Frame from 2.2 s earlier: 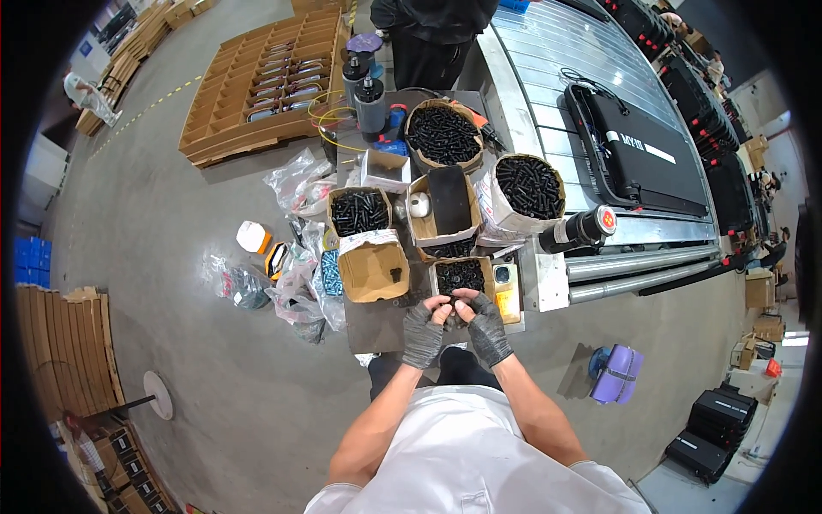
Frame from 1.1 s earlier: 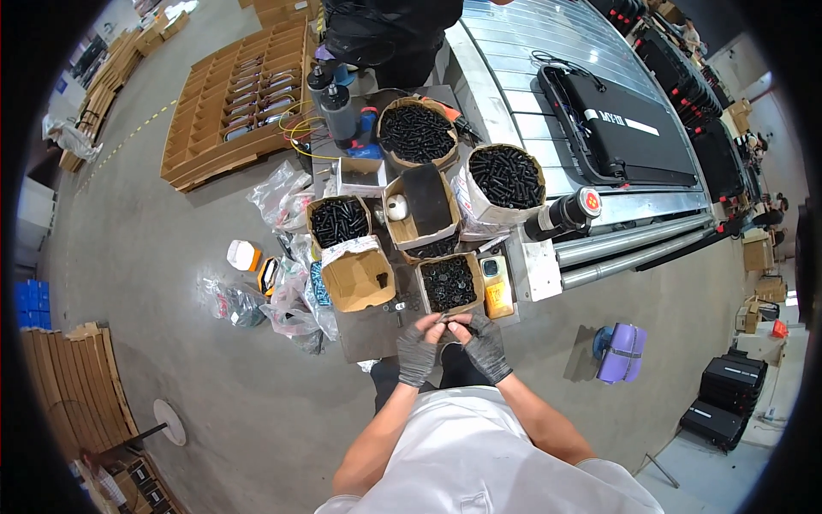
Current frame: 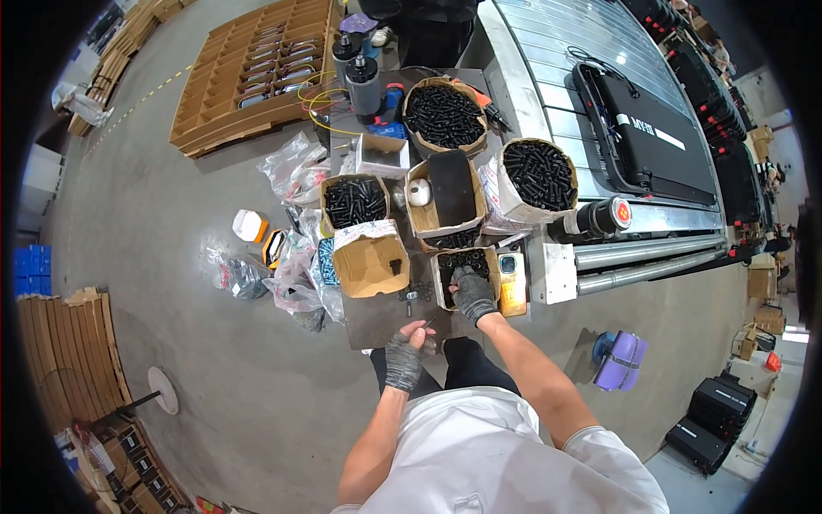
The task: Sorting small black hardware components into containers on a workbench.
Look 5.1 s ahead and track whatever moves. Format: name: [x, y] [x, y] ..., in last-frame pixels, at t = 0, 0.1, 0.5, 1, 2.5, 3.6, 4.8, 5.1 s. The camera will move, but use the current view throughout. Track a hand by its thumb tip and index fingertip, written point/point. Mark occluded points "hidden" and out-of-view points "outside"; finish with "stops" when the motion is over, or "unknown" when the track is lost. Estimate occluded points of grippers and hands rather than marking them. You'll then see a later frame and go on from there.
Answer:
black bolt: [425, 326] [426, 324] [452, 306] [466, 312] [459, 316] hidden [387, 268] [387, 268]
left hand: [421, 329]/[423, 321] [422, 327]/[425, 320] [442, 311]/[446, 303] [455, 312]/[462, 307] [453, 316]/[459, 307] [374, 293]/[382, 290] [412, 319]/[404, 317] [415, 320]/[411, 314]
right hand: [453, 287]/[456, 281] [456, 284]/[459, 278] [481, 288]/[478, 287] [479, 307]/[473, 301] [467, 320]/[465, 313] [395, 284]/[391, 276] [462, 288]/[462, 280] [474, 282]/[472, 275]

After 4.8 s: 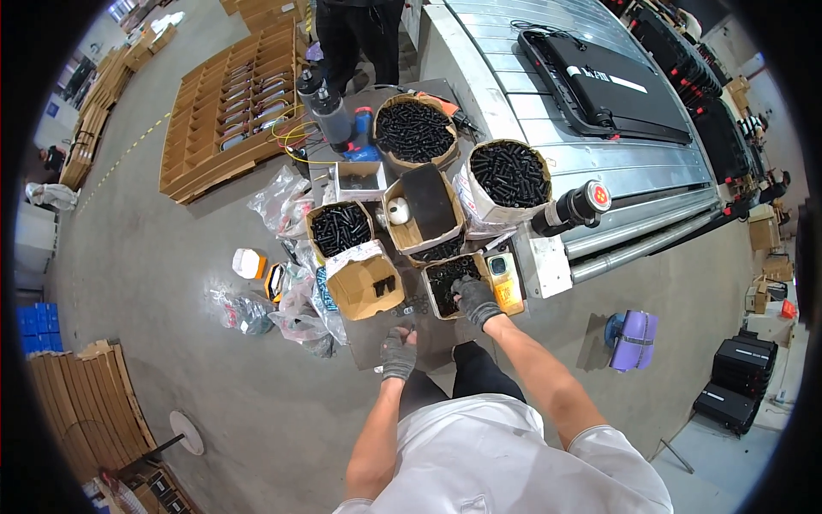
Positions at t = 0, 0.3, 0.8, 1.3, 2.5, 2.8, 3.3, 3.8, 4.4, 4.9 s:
black bolt: hidden [407, 333] [451, 306] [458, 308] [431, 329] [443, 315] [441, 321] [429, 338] [384, 297] [380, 294]
left hand: [412, 334]/[404, 333] [413, 334]/[409, 329] [450, 313]/[448, 308] [455, 315]/[451, 308] [432, 337]/[430, 327] [443, 325]/[440, 316] [440, 329]/[438, 319] [433, 339]/[429, 320] [357, 317]/[339, 306] [364, 311]/[358, 310]
right hand: [455, 296]/[454, 288] [465, 288]/[462, 282] [470, 291]/[462, 288] [467, 308]/[460, 301] [449, 289]/[449, 287] [451, 307]/[446, 304] [448, 322]/[445, 316] [434, 334]/[434, 326] [386, 300]/[391, 295] [377, 299]/[382, 291]

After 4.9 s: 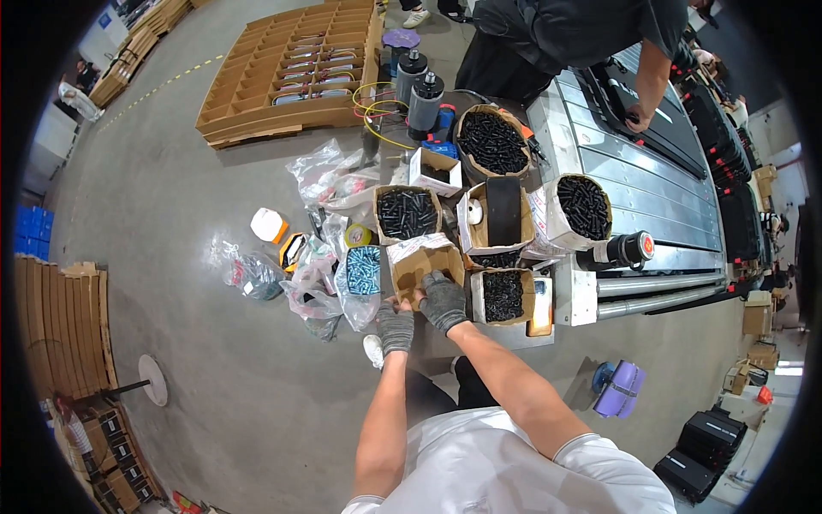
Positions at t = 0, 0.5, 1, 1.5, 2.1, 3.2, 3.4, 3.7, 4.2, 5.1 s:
small open cardboard box: [423, 266] [419, 274] [413, 274] [413, 274] [413, 274] [427, 265] [423, 268] [424, 266] [420, 284] [419, 283]
black bolt: hidden hidden hidden hidden hidden hidden [413, 323] [417, 333] [421, 338] [415, 343]
left hand: [405, 301]/[396, 299] [405, 306]/[394, 299] [400, 308]/[376, 300] [439, 325]/[424, 312] [452, 319]/[446, 307] [413, 305]/[411, 305] [415, 322]/[409, 313] [427, 334]/[417, 318] [431, 341]/[420, 330] [422, 342]/[416, 337]
right hand: [421, 292]/[427, 286] [514, 309]/[517, 298] [485, 306]/[481, 286] [500, 306]/[496, 296] [496, 308]/[491, 300] [453, 275]/[461, 268] [459, 272]/[458, 256] [461, 268]/[457, 255] [456, 284]/[452, 274] [450, 321]/[449, 304]

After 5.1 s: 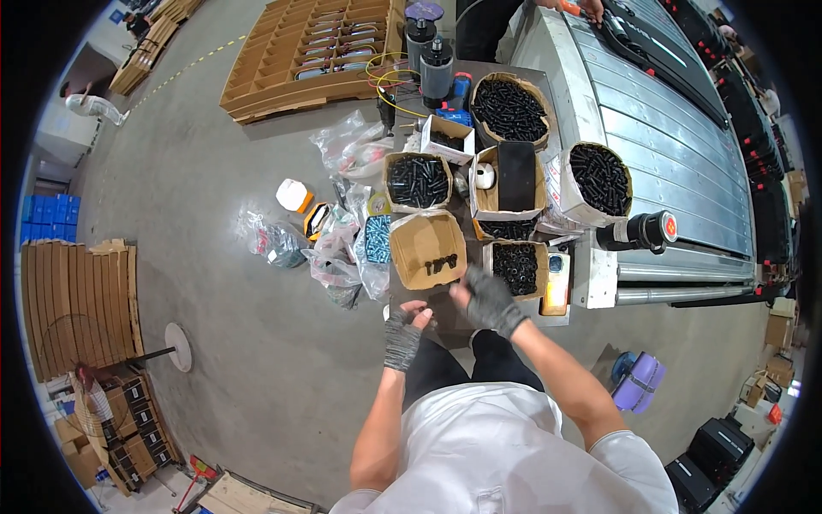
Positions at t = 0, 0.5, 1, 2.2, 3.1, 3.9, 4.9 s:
black bolt: [421, 312] [442, 333] [450, 342] [443, 341] [467, 321] [495, 307] [472, 315]
left hand: [429, 312]/[424, 306] [445, 338]/[444, 330] [451, 352]/[446, 344] [451, 342]/[448, 337] [474, 324]/[470, 318] [491, 313]/[490, 307] [474, 326]/[471, 306]
right hand: [457, 291]/[458, 274] [448, 334]/[439, 328] [457, 345]/[447, 345] [514, 277]/[508, 275] [518, 286]/[516, 281] [511, 303]/[499, 297] [479, 319]/[479, 310]

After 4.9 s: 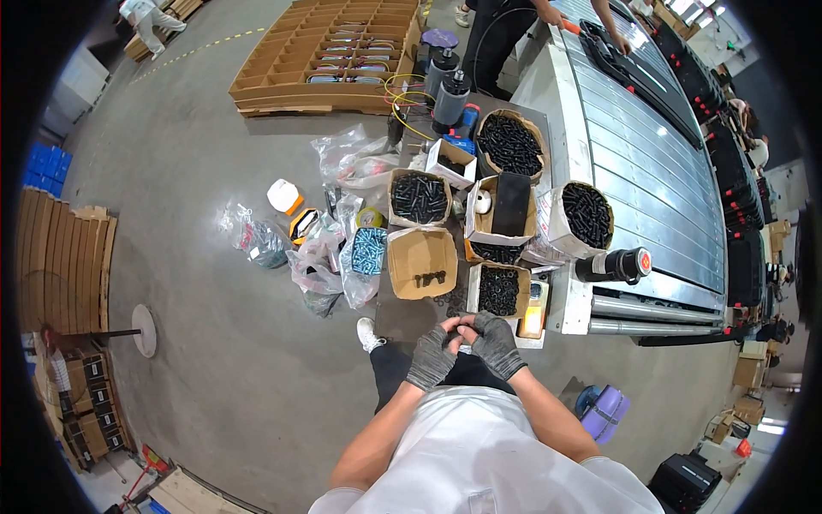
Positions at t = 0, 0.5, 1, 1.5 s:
black bolt: [457, 328] [426, 289] [420, 279] [426, 279]
left hand: [458, 338]/[457, 319] [404, 313]/[394, 299] [409, 295]/[402, 286] [408, 295]/[399, 283]
right hand: [464, 332]/[464, 324] [427, 294]/[429, 288] [421, 286]/[423, 278] [435, 285]/[433, 277]

